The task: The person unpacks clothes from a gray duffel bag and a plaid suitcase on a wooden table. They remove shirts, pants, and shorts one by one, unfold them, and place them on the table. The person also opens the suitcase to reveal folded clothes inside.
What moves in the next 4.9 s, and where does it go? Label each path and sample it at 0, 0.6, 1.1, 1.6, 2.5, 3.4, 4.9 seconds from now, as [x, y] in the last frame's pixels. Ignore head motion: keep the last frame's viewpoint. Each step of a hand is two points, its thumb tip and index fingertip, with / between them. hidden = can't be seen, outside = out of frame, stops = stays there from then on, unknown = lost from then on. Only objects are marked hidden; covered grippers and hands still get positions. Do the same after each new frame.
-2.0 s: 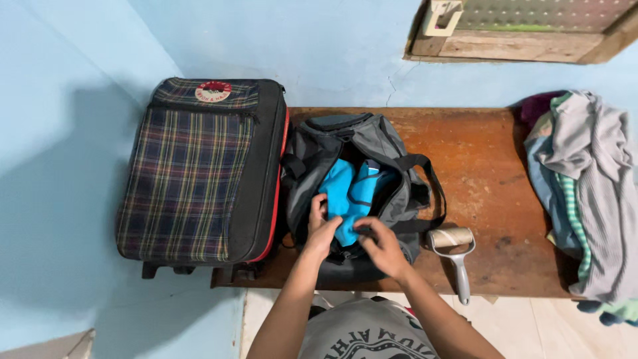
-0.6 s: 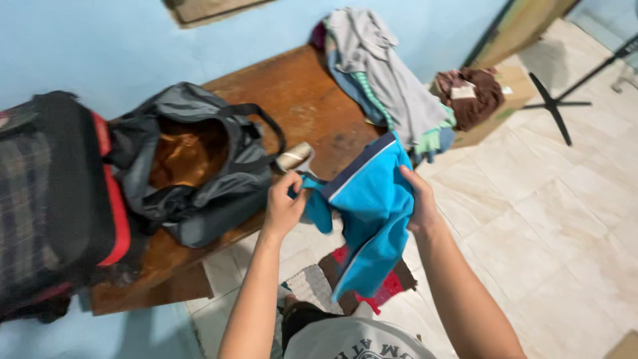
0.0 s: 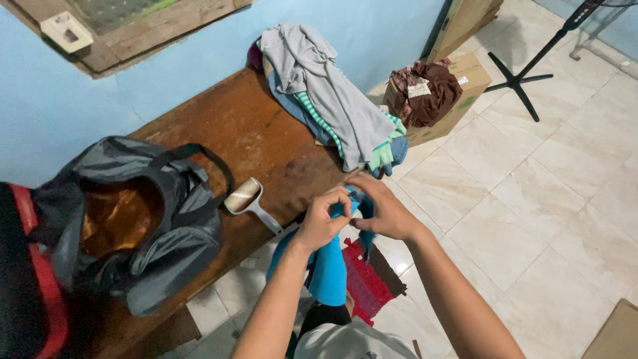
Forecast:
turquoise T-shirt with navy trim: [327, 254] [321, 185] [355, 117] [343, 79] [316, 94] stops
bronze satin blouse: [118, 217] [118, 217] [118, 217] [118, 217] [118, 217] [118, 217] [98, 218]
left hand: [349, 216]/[342, 214] [303, 168]/[302, 153] [303, 108]/[299, 110] [273, 55]/[275, 50] [325, 135]/[316, 125] [220, 253]/[202, 243] [126, 263]/[122, 254]
right hand: [360, 223]/[351, 182] [399, 160]/[393, 150] [406, 72]/[399, 75] [351, 17]/[351, 23] [339, 110]/[331, 98] [225, 216]/[214, 204] [130, 198]/[124, 192]

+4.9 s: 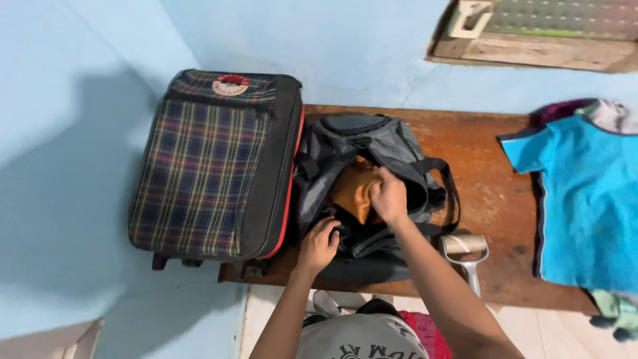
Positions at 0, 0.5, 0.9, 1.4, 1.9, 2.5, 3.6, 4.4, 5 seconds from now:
bronze satin blouse: [356, 189] [357, 229] [403, 244] outside outside outside outside outside [572, 210]
left hand: [337, 231]/[337, 221] [351, 229]/[345, 206] [407, 292]/[412, 267] [434, 343]/[428, 302] [404, 331]/[412, 319] [343, 283]/[360, 274] [588, 316]/[595, 302] [596, 154]/[594, 143] [558, 201]/[551, 184]
right hand: [377, 184]/[374, 174] [382, 275]/[371, 257] [439, 255]/[436, 240] [526, 327]/[519, 315] outside/[517, 358] outside outside outside [609, 195]/[617, 173]

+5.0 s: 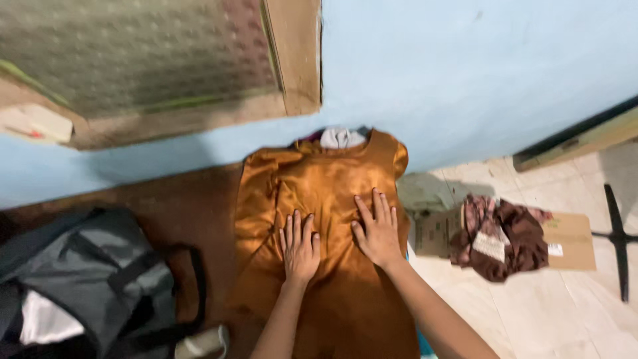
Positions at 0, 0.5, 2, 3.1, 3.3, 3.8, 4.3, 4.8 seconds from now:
bronze satin blouse: [324, 244] [324, 234] [310, 232] stops
white satin shirt: [48, 319] [48, 319] [48, 319] [67, 267] [43, 284] [17, 337] outside outside
left hand: [315, 234]/[309, 215] [317, 314]/[297, 288] outside [32, 333]/[39, 324] [36, 322]/[55, 306] [24, 355]/[44, 322] outside outside
right hand: [355, 221]/[359, 194] [369, 306]/[382, 280] outside [92, 278]/[94, 271] [64, 282]/[75, 277] outside outside outside

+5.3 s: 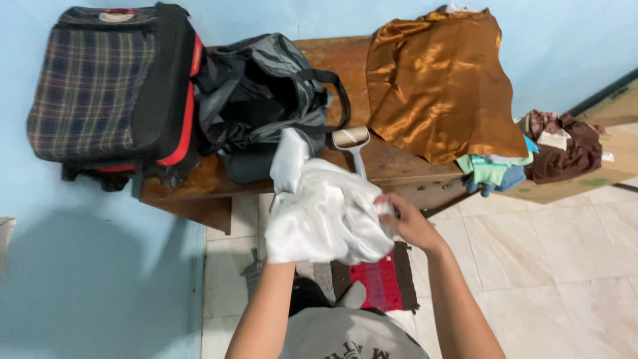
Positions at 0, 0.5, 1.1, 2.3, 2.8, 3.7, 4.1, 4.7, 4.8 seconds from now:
white satin shirt: [324, 209] [319, 226] [336, 197] [474, 208] [529, 203] [448, 200] [442, 171] [525, 117] [532, 101]
left hand: [298, 200]/[302, 192] [308, 200]/[321, 198] [265, 174]/[264, 168] [404, 178]/[416, 159] [493, 170]/[504, 150] [476, 173]/[484, 158] [416, 160]/[410, 152] [417, 113]/[415, 101] [420, 88]/[414, 77]
right hand: [379, 220]/[375, 204] [348, 212]/[355, 186] [421, 174]/[416, 170] [529, 171]/[514, 178] [522, 208]/[540, 164] [477, 182]/[482, 137] [506, 142]/[498, 141] [594, 60]/[581, 58] [598, 38]/[580, 41]

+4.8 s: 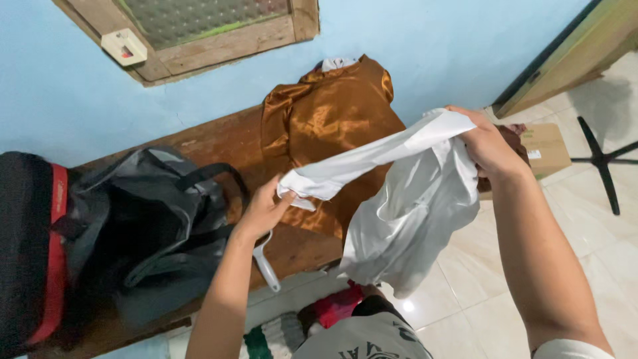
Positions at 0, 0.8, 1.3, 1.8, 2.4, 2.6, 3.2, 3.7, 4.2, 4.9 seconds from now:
white satin shirt: [404, 194] [395, 156] [381, 160] [369, 136] [350, 121] [348, 136] [356, 141] stops
gray duffel bag: [148, 231] [148, 231] [148, 231] [148, 231] [148, 231] [148, 231] [148, 231] [148, 231] [151, 223] [150, 211]
left hand: [294, 192]/[289, 176] [361, 121]/[364, 115] [377, 110]/[364, 91] [324, 139]/[319, 131] [307, 90]/[299, 67] [338, 128]/[330, 113] [313, 175]/[311, 163] [200, 260]/[195, 251] [121, 269]/[92, 265] [86, 241]/[62, 241]
right hand: [448, 120]/[433, 122] [396, 52]/[388, 49] [382, 97]/[371, 92] [401, 41]/[391, 42] [374, 64]/[375, 38] [354, 114]/[348, 95] [333, 135]/[328, 122] [229, 229]/[219, 213] [184, 223]/[189, 188] [191, 166]/[185, 160]

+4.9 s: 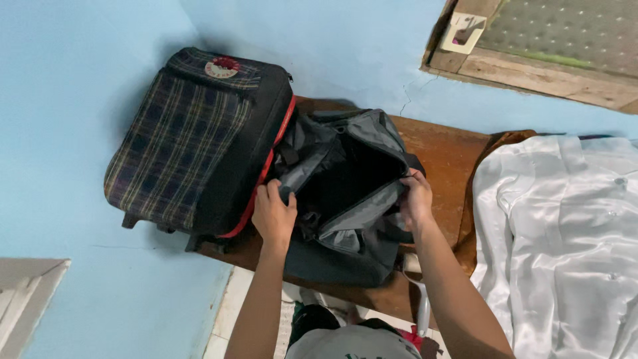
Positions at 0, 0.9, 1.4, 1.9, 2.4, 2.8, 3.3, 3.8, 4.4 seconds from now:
gray duffel bag: [344, 194] [402, 181] [444, 131] [426, 157] [410, 128] [407, 140] [403, 131] stops
lint roller with gray handle: [417, 279] [417, 279] [417, 279] [417, 279] [417, 279] [417, 279] [417, 279] [434, 251] [395, 195]
left hand: [290, 192]/[276, 182] [406, 118]/[399, 124] [479, 94]/[469, 96] [379, 145]/[412, 122] [380, 100]/[407, 91] [368, 154]/[384, 135] [394, 229]/[407, 217] [400, 228]/[412, 214] [347, 212]/[347, 193]
right hand: [403, 178]/[402, 170] [405, 179]/[411, 169] [445, 123]/[450, 112] [450, 167]/[460, 148] [482, 147]/[502, 131] [442, 172]/[459, 142] [455, 245]/[476, 228] [432, 277]/[454, 245] [402, 202]/[405, 184]

